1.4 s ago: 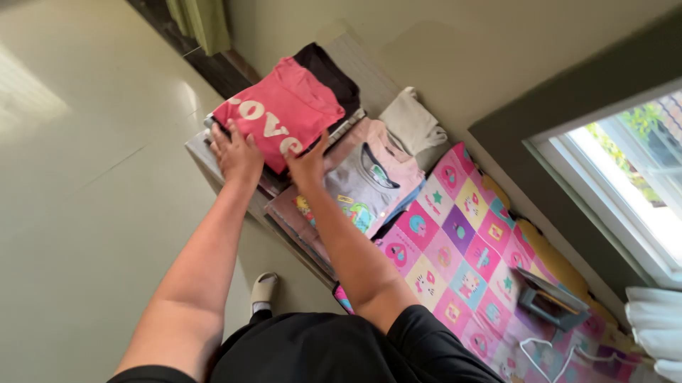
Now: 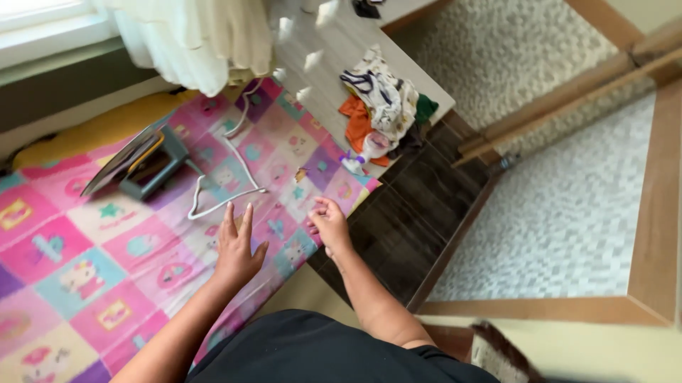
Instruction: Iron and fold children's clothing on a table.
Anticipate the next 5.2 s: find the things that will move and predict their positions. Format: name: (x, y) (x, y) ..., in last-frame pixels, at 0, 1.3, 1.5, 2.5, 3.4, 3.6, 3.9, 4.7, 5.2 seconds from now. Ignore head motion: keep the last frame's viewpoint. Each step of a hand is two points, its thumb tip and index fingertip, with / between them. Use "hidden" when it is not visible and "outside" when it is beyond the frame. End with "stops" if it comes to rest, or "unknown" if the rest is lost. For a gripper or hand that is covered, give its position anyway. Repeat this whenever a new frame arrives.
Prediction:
white duck-print long-sleeve shirt: (390, 104) (396, 53) (392, 69) (346, 127) (350, 116) (353, 159) (345, 162) (300, 165) (183, 229)
dark brown garment: hidden (398, 85) (375, 100) (390, 127) (416, 79) (411, 74) stops
white patterned garment with navy trim: (364, 81) (364, 81) (364, 81) (364, 81) (364, 81) (364, 81) (327, 110) (368, 56) (368, 56)
left hand: (265, 244)/(249, 205) (336, 176)/(331, 145) (337, 174)/(332, 145) (327, 175)/(323, 164) (292, 141)/(304, 133) (334, 196)/(336, 188) (313, 192)/(316, 185) (166, 182)/(178, 181) (167, 272)/(166, 276)
right hand: (310, 215)/(314, 200) (361, 95)/(366, 86) (349, 117)/(354, 109) (371, 168)/(362, 161) (381, 102)/(385, 92) (335, 107)/(342, 82) (340, 98)/(345, 84) (354, 169)/(349, 157) (236, 182)/(223, 172)

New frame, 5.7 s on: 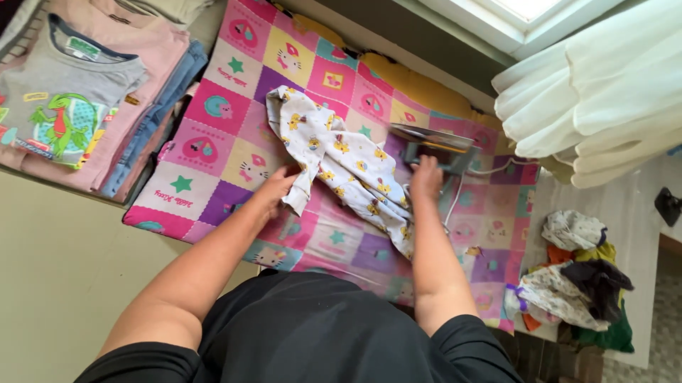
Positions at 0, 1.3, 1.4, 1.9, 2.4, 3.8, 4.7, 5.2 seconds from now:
white duck-print long-sleeve shirt: (341, 165) (369, 184) (365, 193) (364, 147) (350, 125) (354, 135) (348, 156) (348, 151)
gray electric iron: (437, 149) (491, 185) (491, 185) (491, 185) (491, 185) (491, 185) (491, 185) (427, 176)
left hand: (303, 171)/(303, 166) (290, 167)/(301, 152) (274, 175)/(278, 153) (310, 40)/outside (317, 178)/(305, 175) (276, 194)/(275, 196) (271, 163)/(268, 154) (307, 235)/(308, 215)
right hand: (413, 164)/(421, 159) (480, 191)/(472, 182) (487, 205)/(481, 191) (476, 155)/(479, 145) (408, 186)/(411, 197) (415, 206)/(411, 202) (433, 201)/(442, 193) (421, 179)/(437, 176)

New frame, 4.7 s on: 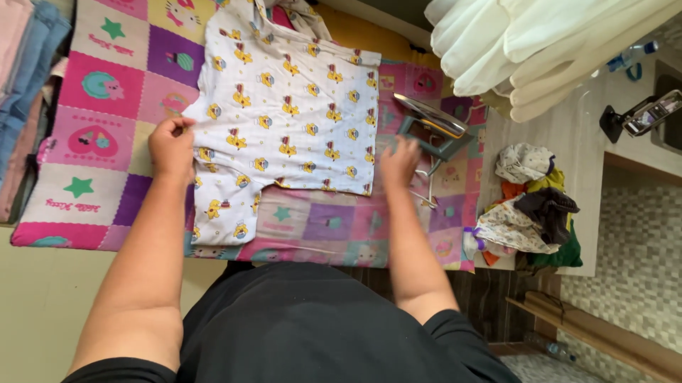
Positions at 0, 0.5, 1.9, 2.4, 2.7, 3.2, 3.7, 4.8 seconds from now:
white duck-print long-sleeve shirt: (288, 112) (284, 105) (288, 100) (292, 98) (299, 98) (290, 92) (290, 83) (294, 103)
gray electric iron: (433, 126) (374, 122) (296, 165) (302, 161) (304, 173) (250, 138) (226, 118) (313, 146)
left hand: (198, 132)/(192, 121) (256, 207)/(252, 185) (236, 187)/(225, 169) (216, 167)/(198, 164) (220, 120)/(222, 112) (199, 128)/(186, 110) (215, 164)/(192, 150) (224, 63)/(202, 56)
right hand: (387, 149)/(396, 139) (370, 127)/(387, 121) (286, 164)/(313, 158) (292, 156)/(319, 151) (296, 176)/(323, 168) (245, 142)/(273, 133) (223, 119)/(253, 113) (298, 158)/(324, 152)

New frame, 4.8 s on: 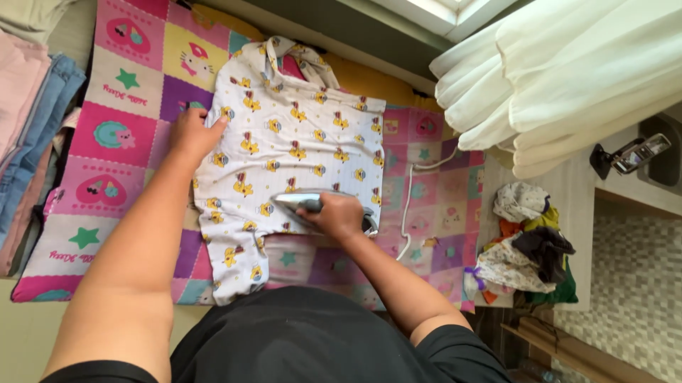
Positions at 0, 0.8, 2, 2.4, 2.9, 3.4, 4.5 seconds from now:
white duck-print long-sleeve shirt: (293, 154) (299, 135) (287, 146) (288, 136) (286, 146) (284, 150) (285, 121)
gray electric iron: (314, 211) (332, 152) (364, 96) (327, 129) (304, 99) (278, 101) (227, 129)
left hand: (226, 122)/(205, 114) (308, 45)/(306, 30) (352, 65)/(346, 54) (287, 57)/(280, 49) (236, 47)/(206, 38) (210, 29)/(199, 32) (196, 148)/(169, 136)
right hand: (298, 213)/(323, 205) (315, 162)/(339, 156) (346, 87)/(369, 97) (311, 134)/(330, 126) (292, 100)/(314, 95) (257, 102)/(281, 95) (206, 94)/(233, 119)

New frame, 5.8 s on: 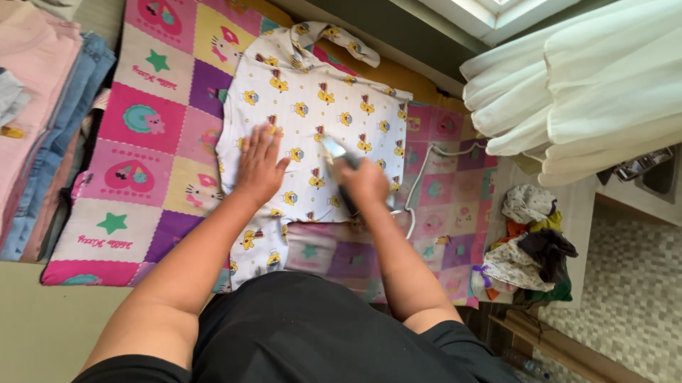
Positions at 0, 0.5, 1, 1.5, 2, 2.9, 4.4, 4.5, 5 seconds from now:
white duck-print long-sleeve shirt: (309, 133) (309, 133) (309, 133) (309, 133) (309, 133) (309, 133) (323, 128) (325, 132) (322, 142)
gray electric iron: (343, 170) (320, 159) (405, 132) (336, 198) (406, 199) (439, 195) (458, 183) stops
left hand: (286, 157)/(276, 128) (285, 162)/(269, 130) (299, 178)/(272, 128) (290, 214)/(260, 148) (294, 209)/(272, 155) (284, 201)/(271, 159) (244, 145)/(240, 145) (246, 148)/(238, 148) (247, 166)/(237, 155)
right hand: (338, 163)/(357, 170) (300, 157)/(322, 157) (402, 110)/(411, 128) (317, 215)/(333, 203) (399, 178)/(411, 187) (425, 170)/(443, 172) (392, 175)/(415, 160) (396, 180)/(417, 168) (396, 187)/(405, 182)

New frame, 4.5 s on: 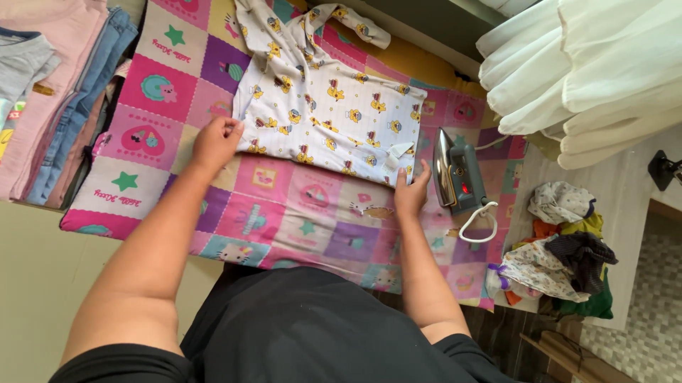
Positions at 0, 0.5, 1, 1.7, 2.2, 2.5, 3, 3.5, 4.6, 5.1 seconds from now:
white duck-print long-sleeve shirt: (325, 115) (320, 124) (315, 125) (315, 125) (316, 116) (321, 117) (324, 114) (324, 114) (321, 122) (319, 132)
gray electric iron: (459, 173) (459, 173) (459, 173) (450, 169) (323, 167) (301, 157) (269, 152) (321, 152) (447, 146) (447, 146)
left hand: (242, 126)/(236, 126) (240, 143)/(231, 131) (336, 182)/(349, 164) (335, 202)/(348, 184) (231, 153)/(212, 145) (232, 155)/(220, 153) (223, 135)/(216, 127) (268, 135)/(267, 108) (255, 150)/(235, 124) (234, 159)/(219, 149)
right hand: (399, 170)/(423, 160) (399, 179)/(408, 173) (396, 167)/(413, 159) (451, 161)/(470, 164) (312, 167)/(335, 161) (295, 162)/(316, 152) (260, 157)/(285, 150) (312, 158)/(335, 149) (396, 166)/(420, 157) (399, 179)/(414, 185)

